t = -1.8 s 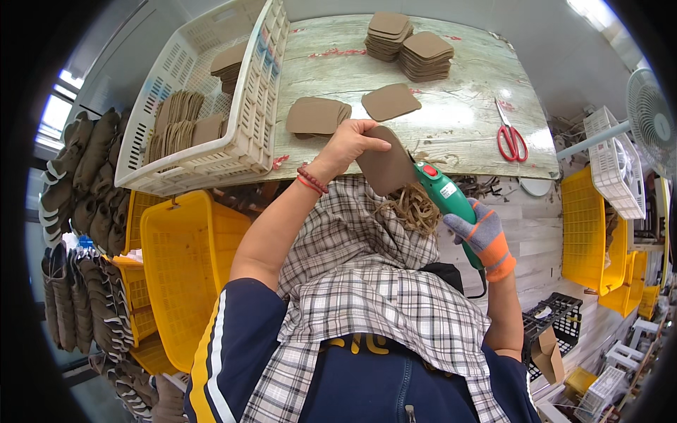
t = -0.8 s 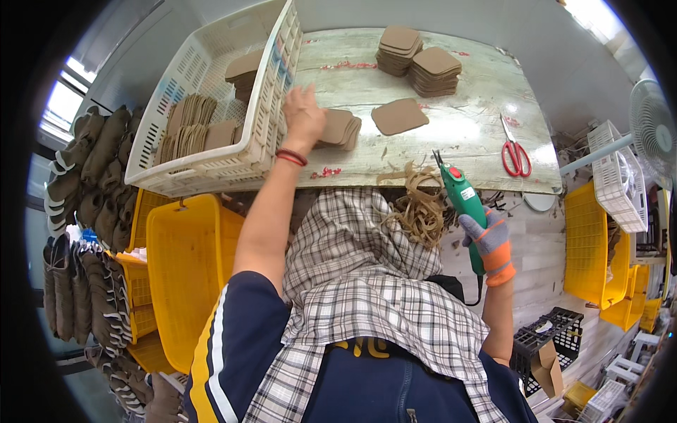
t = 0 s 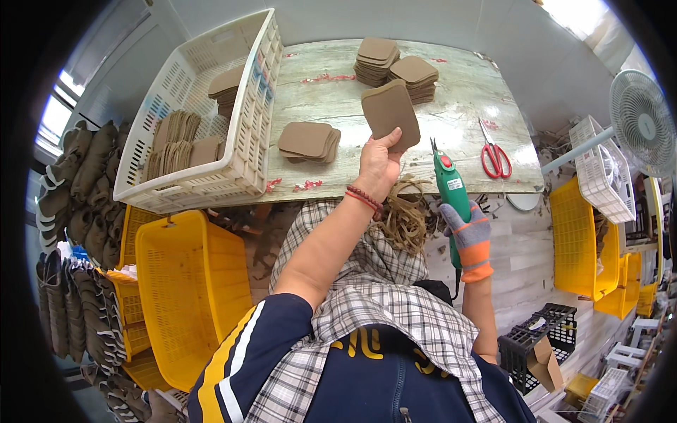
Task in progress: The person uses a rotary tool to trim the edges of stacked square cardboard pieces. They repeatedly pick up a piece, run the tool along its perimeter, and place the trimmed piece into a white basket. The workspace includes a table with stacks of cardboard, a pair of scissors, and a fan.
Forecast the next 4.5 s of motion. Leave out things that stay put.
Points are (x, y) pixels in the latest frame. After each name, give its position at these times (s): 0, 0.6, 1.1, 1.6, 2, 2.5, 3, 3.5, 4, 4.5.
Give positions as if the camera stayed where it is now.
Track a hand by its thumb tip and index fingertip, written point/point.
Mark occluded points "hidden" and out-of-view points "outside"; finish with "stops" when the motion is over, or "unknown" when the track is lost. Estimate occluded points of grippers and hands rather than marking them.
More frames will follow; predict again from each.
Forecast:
green electric cutter: (453, 191) (458, 182) (470, 182) (455, 212) (448, 207) (448, 211) (443, 214) (435, 220) (429, 215) (445, 203)
brown cardboard piece: (391, 116) (414, 134) (421, 148) (402, 165) (400, 187) (384, 177) (380, 181) (378, 190) (382, 201) (312, 131)
left hand: (398, 129)/(393, 119) (420, 148)/(418, 137) (417, 163)/(418, 149) (389, 176)/(397, 159) (388, 196)/(398, 180) (376, 170)/(374, 162) (374, 165)/(373, 158) (377, 175)/(380, 157) (385, 189)/(398, 152) (305, 117)/(302, 105)
right hand: (443, 208)/(452, 204) (447, 200)/(455, 199) (462, 199)/(467, 198) (449, 233)/(459, 225) (442, 228)/(451, 221) (444, 232)/(450, 229) (440, 236)/(446, 231) (434, 241)/(441, 234) (425, 235)/(433, 227) (441, 222)/(446, 219)

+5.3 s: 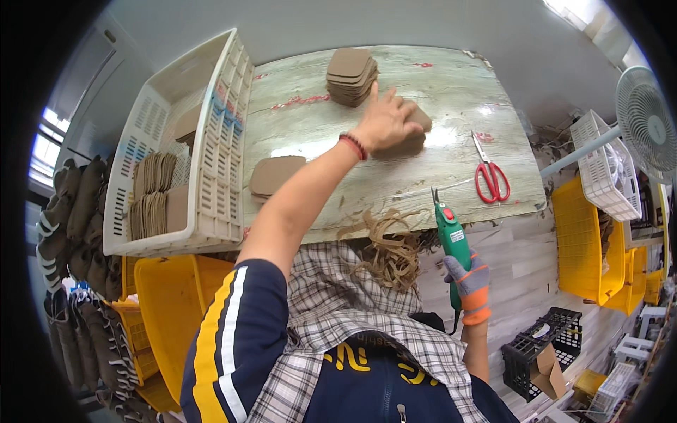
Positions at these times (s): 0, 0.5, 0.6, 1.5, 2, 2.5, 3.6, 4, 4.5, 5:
green electric cutter: (455, 243) (441, 245) (437, 245) (430, 241) (436, 238) (451, 238) (427, 264) (418, 271) (409, 271) (405, 264)
stack of brown cardboard pieces: (402, 131) (354, 202) (348, 206) (319, 267) stops
brown cardboard piece: hidden (366, 179) (361, 180) (348, 175) (370, 191) (381, 208) (349, 244) (337, 247) (343, 261) (353, 274)
left hand: (418, 127)/(412, 104) (372, 179)/(356, 151) (370, 179)/(352, 151) (362, 172)/(359, 156) (381, 189)/(379, 170) (387, 209)/(387, 191) (348, 225)/(350, 212) (340, 218)/(342, 207) (352, 235)/(355, 223) (367, 250)/(374, 233)
right hand: (445, 259)/(452, 253) (435, 265)/(441, 259) (432, 266)/(438, 260) (417, 267)/(434, 250) (422, 264)/(438, 248) (441, 265)/(451, 249) (420, 291)/(431, 276) (417, 298)/(426, 282) (407, 299)/(417, 281) (404, 288)/(413, 273)

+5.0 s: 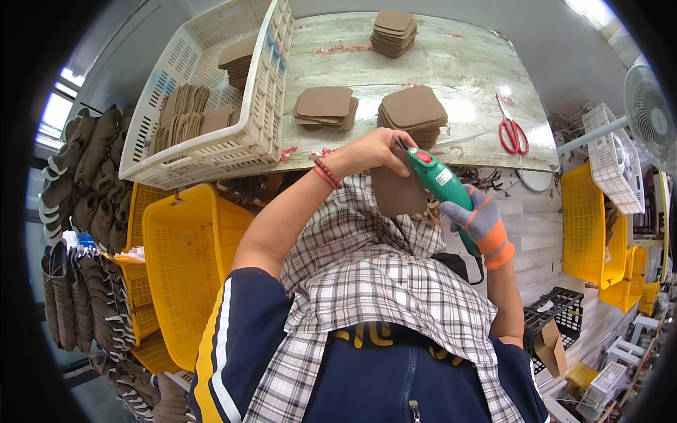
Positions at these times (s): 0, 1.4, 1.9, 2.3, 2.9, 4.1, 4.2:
green electric cutter: (443, 185) (457, 154) (482, 171) (473, 176) (477, 151) (492, 168) (489, 171)
brown cardboard piece: (399, 185) (399, 100) (326, 101) stops
brown cardboard piece: (414, 107) (414, 107) (414, 107) (419, 108) (418, 60) (427, 107) (425, 108)
left hand: (407, 172)/(414, 158) (405, 115)/(401, 102) (316, 85)/(319, 77) (407, 112)/(396, 91) (414, 75)/(413, 69) (410, 115)/(412, 96) (407, 116)/(410, 98)
right hand: (444, 206)/(449, 198) (447, 176)/(459, 170) (472, 189)/(481, 184) (463, 192)/(474, 188) (465, 173)/(475, 167) (484, 192)/(491, 184) (482, 194)/(489, 185)

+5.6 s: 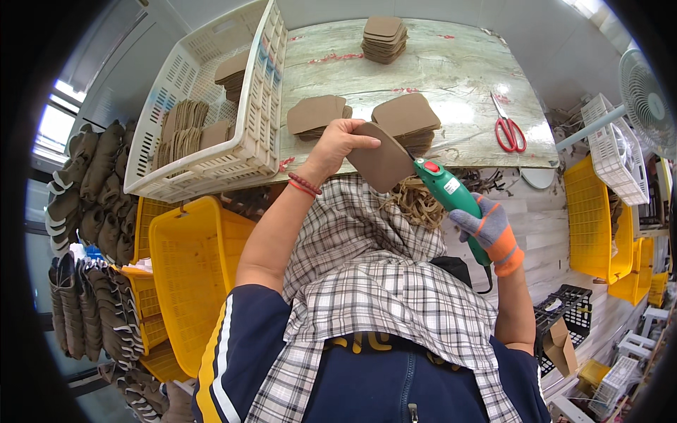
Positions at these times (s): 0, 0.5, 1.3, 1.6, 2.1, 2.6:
green electric cutter: (451, 192) (445, 189) (467, 182) (473, 181) (482, 184) (481, 189)
brown cardboard piece: (381, 159) (389, 177) (315, 112) stops
brown cardboard piece: (406, 114) (406, 114) (406, 114) (416, 126) (425, 169) (420, 165)
left hand: (377, 143)/(380, 135) (392, 163)/(398, 154) (394, 120)/(380, 97) (396, 116)/(388, 104) (414, 176)/(401, 169) (412, 172)/(405, 166)
right hand: (451, 215)/(456, 209) (444, 209)/(449, 204) (462, 200)/(468, 198) (467, 198)/(473, 196) (474, 200)/(479, 199) (471, 206)/(479, 203)

